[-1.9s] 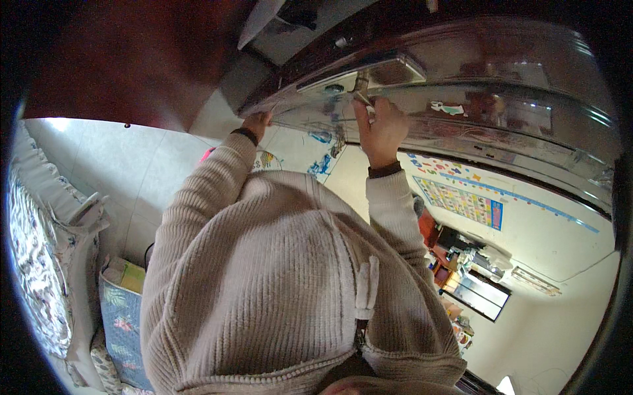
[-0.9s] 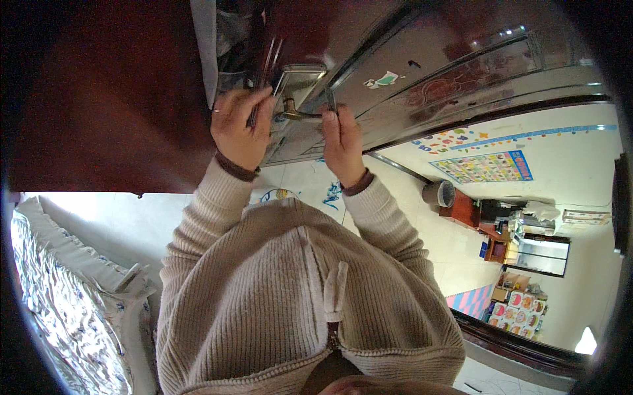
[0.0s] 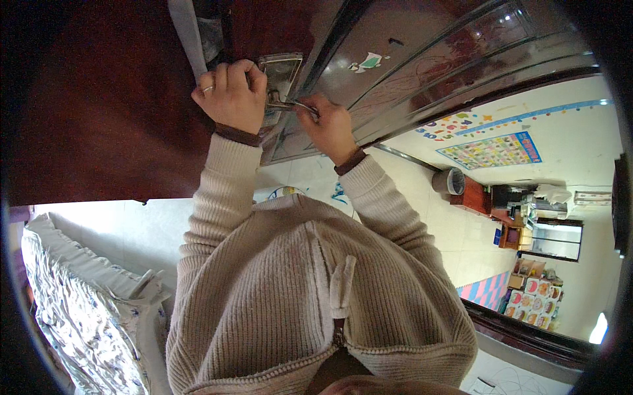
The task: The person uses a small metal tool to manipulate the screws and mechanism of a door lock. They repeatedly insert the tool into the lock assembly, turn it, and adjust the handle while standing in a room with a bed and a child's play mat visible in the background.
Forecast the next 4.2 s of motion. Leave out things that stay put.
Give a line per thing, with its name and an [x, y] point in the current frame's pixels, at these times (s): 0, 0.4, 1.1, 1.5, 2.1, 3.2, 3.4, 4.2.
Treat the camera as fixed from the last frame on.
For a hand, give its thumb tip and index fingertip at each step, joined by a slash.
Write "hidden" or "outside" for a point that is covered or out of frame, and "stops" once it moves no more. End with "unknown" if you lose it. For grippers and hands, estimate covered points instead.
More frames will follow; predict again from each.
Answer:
small metal utility knife: [305, 108] [299, 100] [263, 53] [260, 57] hidden [308, 124] stops
dark red wooden door with metal handle: [354, 69] [354, 69] [351, 88] [352, 82] [354, 89] [353, 74] stops
left hand: [251, 68]/[248, 72] [252, 84]/[231, 78] [263, 88]/[239, 68] [254, 85]/[233, 63] [252, 88]/[237, 67] [254, 75]/[254, 75] [258, 91]/[256, 90] [253, 69]/[251, 67]
right hand: [300, 113]/[305, 105] [304, 108]/[313, 99] [296, 52]/[279, 39] [290, 45]/[287, 39] [290, 61]/[278, 55] [306, 113]/[311, 104] stops

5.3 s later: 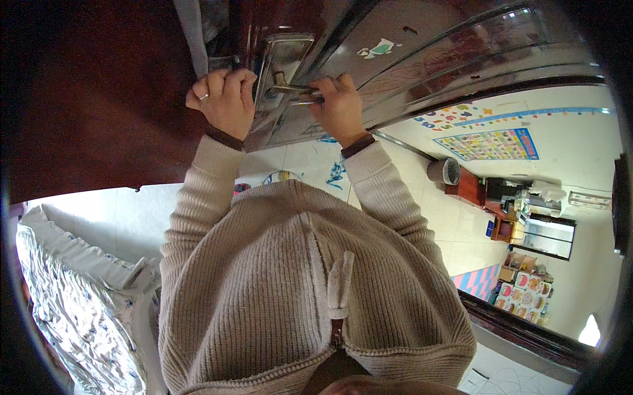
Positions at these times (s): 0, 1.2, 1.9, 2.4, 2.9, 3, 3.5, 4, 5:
small metal utility knife: [309, 102] [314, 98] [265, 128] [256, 119] [249, 115] [249, 115] [243, 120] [269, 126] [276, 143]
dark red wooden door with metal handle: [358, 57] [360, 59] [296, 99] stops
left hand: [249, 81]/[248, 79] [252, 115]/[249, 114] [239, 110]/[235, 107] [238, 109]/[234, 105] [235, 105]/[231, 102] [235, 105]/[231, 102] [231, 106]/[229, 103] [231, 108]/[229, 106] [232, 129]/[231, 125]
right hand: [312, 97]/[314, 85] [313, 96]/[318, 83] [265, 132]/[265, 137] [255, 126]/[257, 131] [247, 121]/[242, 131] [247, 122]/[242, 132] [241, 125]/[234, 133] [250, 125]/[248, 128] [252, 151]/[252, 157]

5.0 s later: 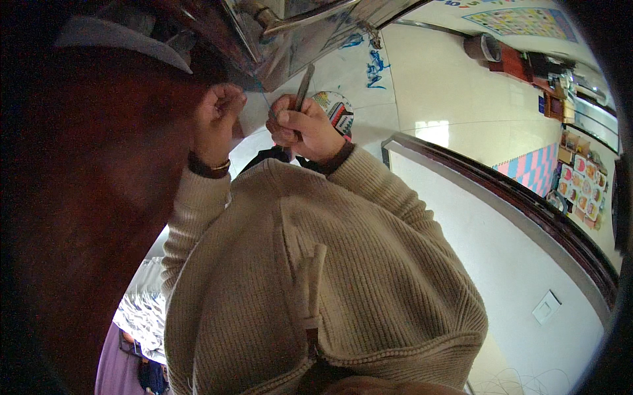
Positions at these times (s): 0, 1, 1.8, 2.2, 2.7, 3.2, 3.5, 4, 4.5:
small metal utility knife: [303, 91] [322, 86] [304, 97] [431, 46] [492, 58] [424, 58] [391, 114] [368, 79] outside
left hand: [240, 98]/[236, 93] [232, 80]/[233, 68] [268, 102]/[290, 92] [261, 103]/[276, 96] [262, 115]/[256, 129] [289, 119]/[293, 134] [351, 82]/[341, 97] [334, 82]/[338, 73] [286, 68]/[262, 29]
right hand: [279, 115]/[281, 121] [287, 103]/[287, 100] [307, 96]/[305, 90] [417, 49]/[418, 52] [478, 54]/[485, 59] [407, 63]/[402, 60] [381, 115]/[369, 99] [376, 94]/[374, 78] outside

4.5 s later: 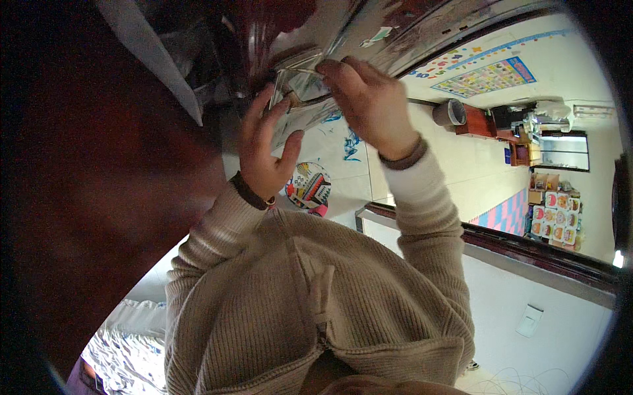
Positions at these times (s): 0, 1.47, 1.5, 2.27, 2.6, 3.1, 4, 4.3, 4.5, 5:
small metal utility knife: [309, 70] hidden hidden hidden hidden hidden [415, 226] [376, 258] [381, 261] [332, 200]
dark red wooden door with metal handle: [346, 39] [332, 53] [343, 52] [399, 97] [406, 132] [419, 154] [392, 156] [374, 150] [390, 128] [404, 112]
left hand: [296, 131]/[287, 100] [258, 116]/[232, 99] [259, 115]/[232, 97] [280, 169]/[280, 145] [305, 204]/[318, 182] [290, 180]/[296, 166] [335, 168]/[351, 164] [339, 174]/[352, 168] [334, 170]/[347, 160] [329, 173]/[339, 158]
right hand: [336, 83]/[326, 68] [343, 33]/[324, 21] [348, 31]/[327, 19] [390, 146]/[385, 155] [400, 164]/[396, 171] [407, 181]/[404, 185] [407, 223]/[403, 223] [371, 257]/[366, 253] [366, 259]/[365, 253] [320, 198]/[325, 199]

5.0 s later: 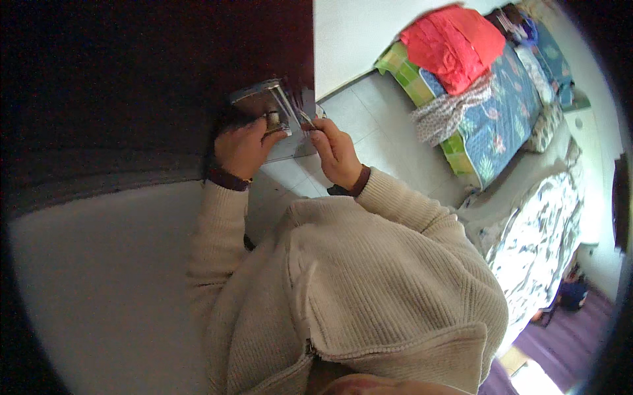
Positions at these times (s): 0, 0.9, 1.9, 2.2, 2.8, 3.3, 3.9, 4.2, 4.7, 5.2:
small metal utility knife: [309, 120] [276, 102] [285, 107] [287, 112] [293, 95] [288, 96] [280, 96] [279, 75] [300, 96] [297, 64]
dark red wooden door with metal handle: [183, 104] [237, 87] [264, 86] [266, 89] [270, 93] [279, 95] [281, 96] [270, 96] [270, 100] [224, 88]
left hand: [282, 134]/[263, 132] [273, 128]/[262, 123] [273, 127]/[263, 118] [273, 126]/[263, 120] [279, 126]/[265, 122] [279, 126]/[266, 123] [278, 127]/[264, 124] [276, 128]/[261, 122] [277, 126]/[263, 123] [268, 134]/[253, 131]
right hand: [313, 134]/[311, 127] [285, 119]/[281, 113] [290, 126]/[296, 130] [291, 129]/[296, 131] [301, 110]/[306, 105] [294, 108]/[301, 103] [285, 108]/[291, 104] [286, 93]/[289, 88] [304, 111]/[302, 108] [305, 68]/[305, 77]

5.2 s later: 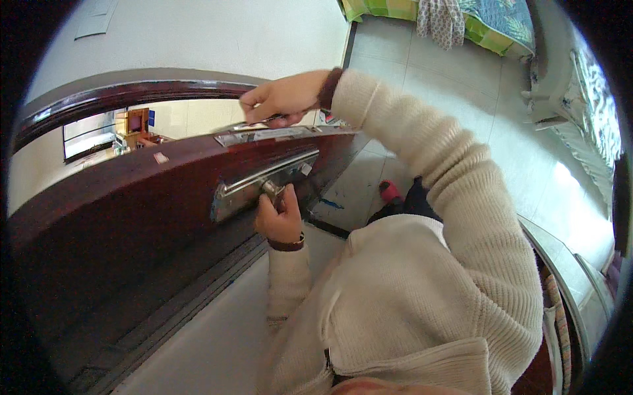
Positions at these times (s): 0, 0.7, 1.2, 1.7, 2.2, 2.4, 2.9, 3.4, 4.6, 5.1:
small metal utility knife: [242, 127] [275, 109] [293, 109] [343, 123] [367, 83] [368, 79] [356, 91] [350, 109] [295, 162] [299, 161]
dark red wooden door with metal handle: [183, 247] [173, 247] [144, 276] [144, 276] [144, 276] [144, 276] [144, 276] [144, 276] [254, 276] [248, 272]
left hand: [288, 186]/[277, 190] [283, 186]/[270, 188] [281, 189]/[256, 185] [321, 120]/[317, 116] [286, 122]/[276, 123] [282, 209]/[254, 225] [193, 150]/[144, 129] [294, 224]/[275, 220] [292, 193]/[273, 205] [285, 194]/[270, 196]
right hand: [251, 123]/[260, 126] [273, 103]/[274, 120] [304, 110]/[307, 128] [357, 124]/[357, 129] [381, 92]/[378, 99] [379, 87]/[378, 94] [366, 97]/[364, 107] [359, 117]/[354, 123] [315, 171]/[309, 161] [318, 172]/[314, 160]

